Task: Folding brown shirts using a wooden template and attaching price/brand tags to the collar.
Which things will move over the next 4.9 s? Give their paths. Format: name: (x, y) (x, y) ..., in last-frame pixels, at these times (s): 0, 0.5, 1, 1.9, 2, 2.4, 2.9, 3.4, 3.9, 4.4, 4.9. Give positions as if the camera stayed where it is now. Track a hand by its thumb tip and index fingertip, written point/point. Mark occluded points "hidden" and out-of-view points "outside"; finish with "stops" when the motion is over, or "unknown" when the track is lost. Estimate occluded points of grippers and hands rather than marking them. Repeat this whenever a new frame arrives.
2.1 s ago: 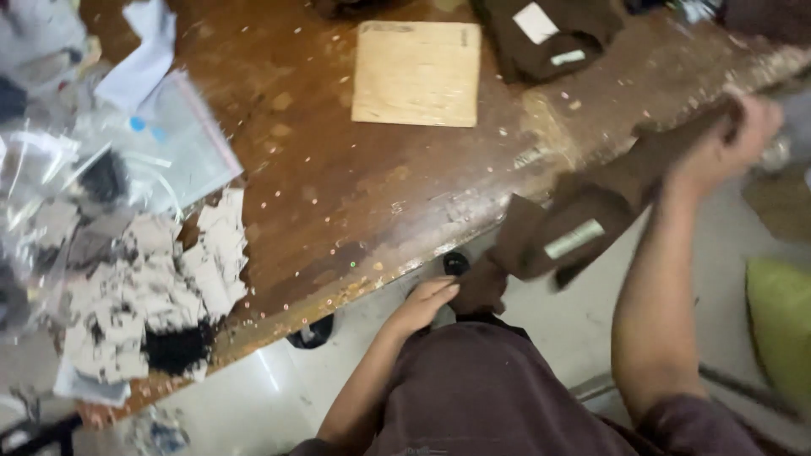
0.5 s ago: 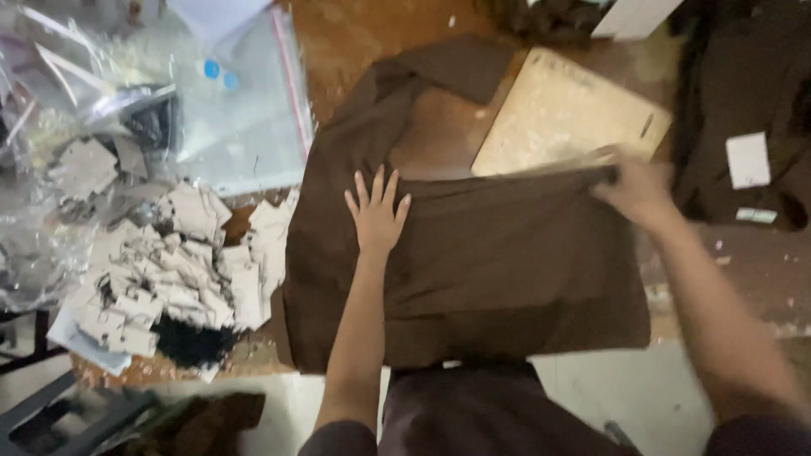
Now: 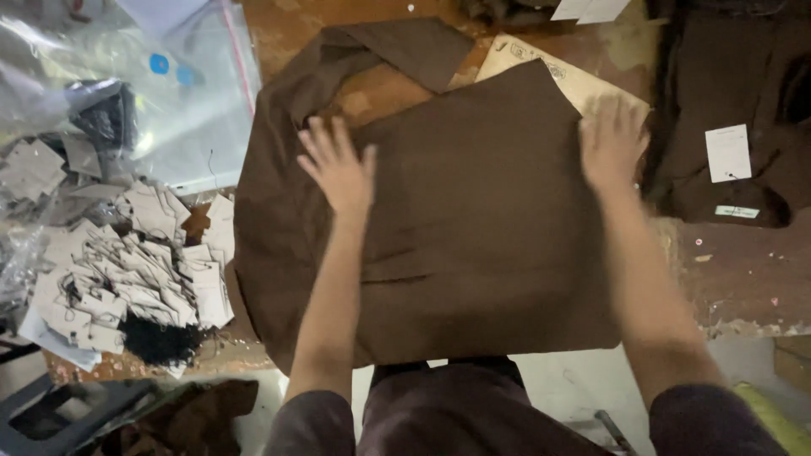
brown long-sleeved shirt: (450, 222) (443, 220) (412, 231) (455, 236) (452, 245) (469, 281) (448, 244) (437, 231) (430, 238) (422, 227) (442, 219)
square wooden folding board: (564, 89) (627, 102) (575, 182) (299, 279) stops
left hand: (372, 146)/(334, 118) (459, 234)/(452, 201) (306, 373)/(292, 357) (290, 385)/(275, 365) (324, 369)/(314, 348) (322, 431)/(324, 430) (243, 333)/(226, 313) (207, 346)/(192, 352) (206, 351)/(181, 351) (322, 323)/(322, 304) (272, 254)/(282, 256)
right hand: (587, 121)/(609, 97) (666, 102)/(703, 96) (583, 191)/(591, 181) (564, 394)/(562, 390) (535, 369)/(524, 353) (501, 412)/(502, 386) (501, 341)/(511, 334) (490, 345)/(503, 337) (371, 367)/(366, 354) (323, 176)/(310, 107) (580, 213)/(544, 200)

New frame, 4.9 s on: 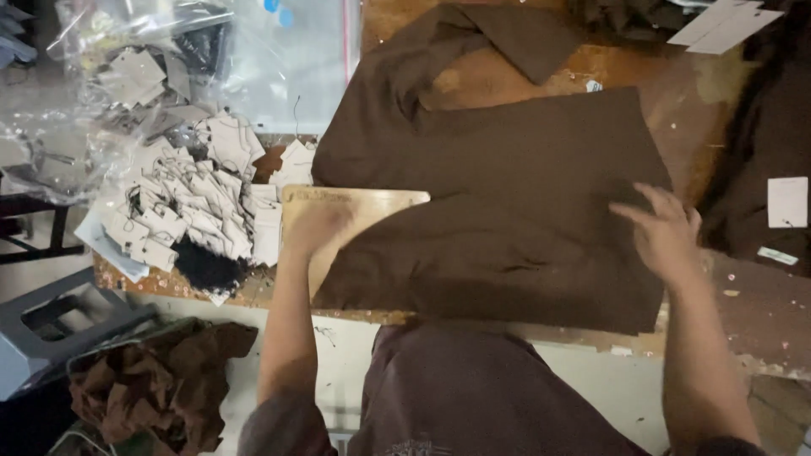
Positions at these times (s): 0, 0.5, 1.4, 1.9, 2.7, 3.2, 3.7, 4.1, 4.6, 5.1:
brown long-sleeved shirt: (494, 209) (496, 218) (475, 249) (464, 268) (482, 252) (463, 248) (467, 254) (467, 250) (448, 258) (393, 269)
left hand: (344, 211)/(348, 215) (348, 178)/(335, 173) (341, 277)/(333, 242) (337, 267)/(375, 267) (448, 298)/(440, 283) (655, 346)/(652, 314) (608, 323)/(608, 300) (633, 327)/(623, 314) (509, 327)/(491, 327) (378, 323)/(382, 310)
right hand: (644, 229)/(613, 211) (613, 172)/(614, 158) (460, 213)/(467, 212) (392, 197)/(366, 158) (516, 237)/(512, 210) (656, 228)/(667, 199) (636, 265)/(640, 231) (609, 262)/(617, 231) (582, 282)/(555, 276) (350, 278)/(351, 266)

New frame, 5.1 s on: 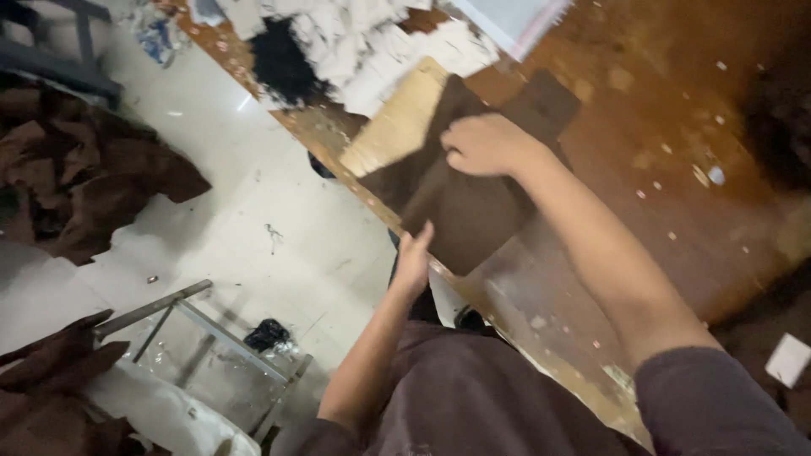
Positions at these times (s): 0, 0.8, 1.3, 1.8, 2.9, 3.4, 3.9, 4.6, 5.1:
brown long-sleeved shirt: (463, 190) (487, 185) (485, 204) (491, 193) (513, 143) (506, 146) stops
square wooden folding board: (399, 120) (525, 267) (507, 281) (581, 288) (664, 261) stops
white paper hang tag with string: hidden hidden hidden hidden (458, 30) (448, 30) (460, 2) outside (402, 64)
left hand: (432, 219)/(428, 217) (401, 255)/(402, 263) (442, 277)/(427, 264) (455, 267)/(446, 262) (431, 153)/(421, 155) (429, 153)/(422, 154) (430, 154)/(419, 156) (427, 137)/(426, 128) (400, 60)/(406, 65)
right hand: (452, 156)/(450, 150) (563, 149)/(551, 151) (551, 274)/(558, 272) (620, 341)/(620, 340) (466, 47)/(480, 45) (442, 45)/(463, 42) (471, 7)/(473, 7) outside (460, 42)/(454, 43)

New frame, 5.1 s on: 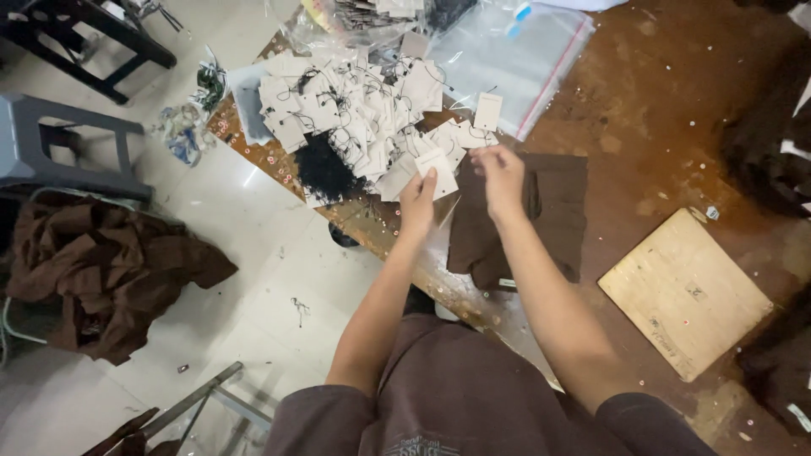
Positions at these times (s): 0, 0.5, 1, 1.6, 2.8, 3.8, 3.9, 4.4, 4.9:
brown long-sleeved shirt: (526, 215) (526, 215) (523, 214) (526, 214) (534, 230) stops
white paper hang tag with string: (436, 174) (511, 225) (636, 361) (607, 319) (514, 315) (532, 319) stops
left hand: (435, 171)/(436, 171) (511, 244)/(517, 235) (510, 287)/(512, 279) (511, 288)/(509, 285) (534, 294)/(533, 291) (530, 269)/(520, 239) (536, 278)/(532, 245) (538, 301)/(555, 279) (537, 297)/(550, 280)
right hand: (482, 153)/(477, 154) (553, 213)/(551, 218) (594, 314)/(593, 315) (660, 298)/(691, 291) (528, 301)/(527, 299) (534, 327)/(531, 315) (530, 321)/(528, 315) (534, 297)/(537, 292) (532, 296)/(532, 292)

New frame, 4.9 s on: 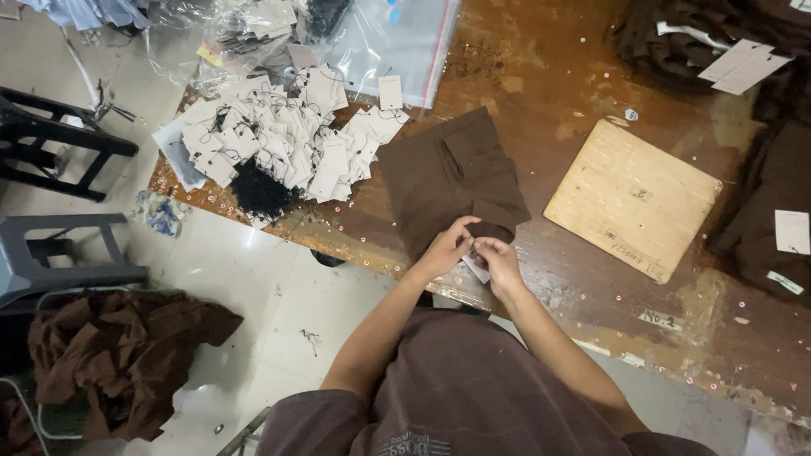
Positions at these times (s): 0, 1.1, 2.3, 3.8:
brown long-sleeved shirt: (454, 180) (452, 181) (497, 170) outside
white paper hang tag with string: (476, 266) (480, 260) (472, 192) (472, 192)
left hand: (471, 241)/(478, 222) (453, 244)/(453, 232) (463, 176)/(434, 165) (691, 264)/(693, 232)
right hand: (475, 244)/(476, 241) (481, 274)/(497, 253) (524, 190)/(558, 191) outside

